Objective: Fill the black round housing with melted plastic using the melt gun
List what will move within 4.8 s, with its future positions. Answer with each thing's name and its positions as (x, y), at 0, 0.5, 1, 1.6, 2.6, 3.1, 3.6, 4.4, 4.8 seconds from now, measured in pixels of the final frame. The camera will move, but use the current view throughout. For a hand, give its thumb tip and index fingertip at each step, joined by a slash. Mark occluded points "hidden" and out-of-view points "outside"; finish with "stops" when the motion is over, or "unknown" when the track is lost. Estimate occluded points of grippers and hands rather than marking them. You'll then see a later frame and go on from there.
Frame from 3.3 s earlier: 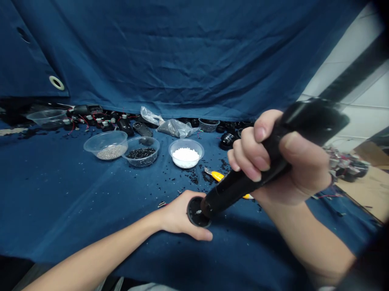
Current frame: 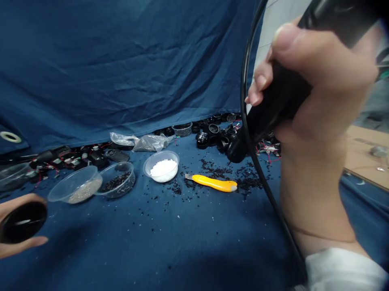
black corded melt gun: (286, 89) hidden (201, 153) (236, 186) (249, 198) stops
small motor with red wires and green circuit board: (379, 151) (379, 151) (379, 151) (379, 151) (380, 154) (380, 154) (320, 120) (185, 156) (187, 151)

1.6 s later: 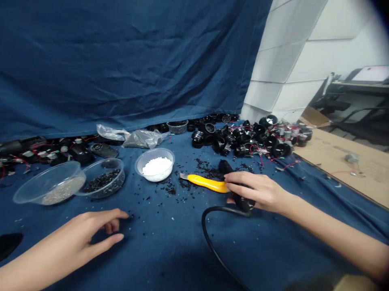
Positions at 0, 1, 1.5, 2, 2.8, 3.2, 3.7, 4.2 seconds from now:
black corded melt gun: (236, 188) (247, 201) stops
small motor with red wires and green circuit board: (352, 159) (357, 161) (358, 161) (316, 127) (187, 150) (188, 143) (186, 179) (187, 185)
left hand: (124, 229)/(132, 216) (294, 280)/(287, 261) (210, 224)/(225, 213) (145, 175)/(151, 168) (164, 170)/(167, 165) (167, 167)/(165, 170) (167, 166)/(166, 165) (167, 170)/(165, 164)
right hand: (233, 199)/(226, 189) (329, 149)/(338, 141) (348, 169)/(349, 168) (328, 115)/(331, 121) (195, 151)/(205, 160) (191, 153)/(202, 160) (194, 180)/(201, 191) (195, 191)/(203, 201)

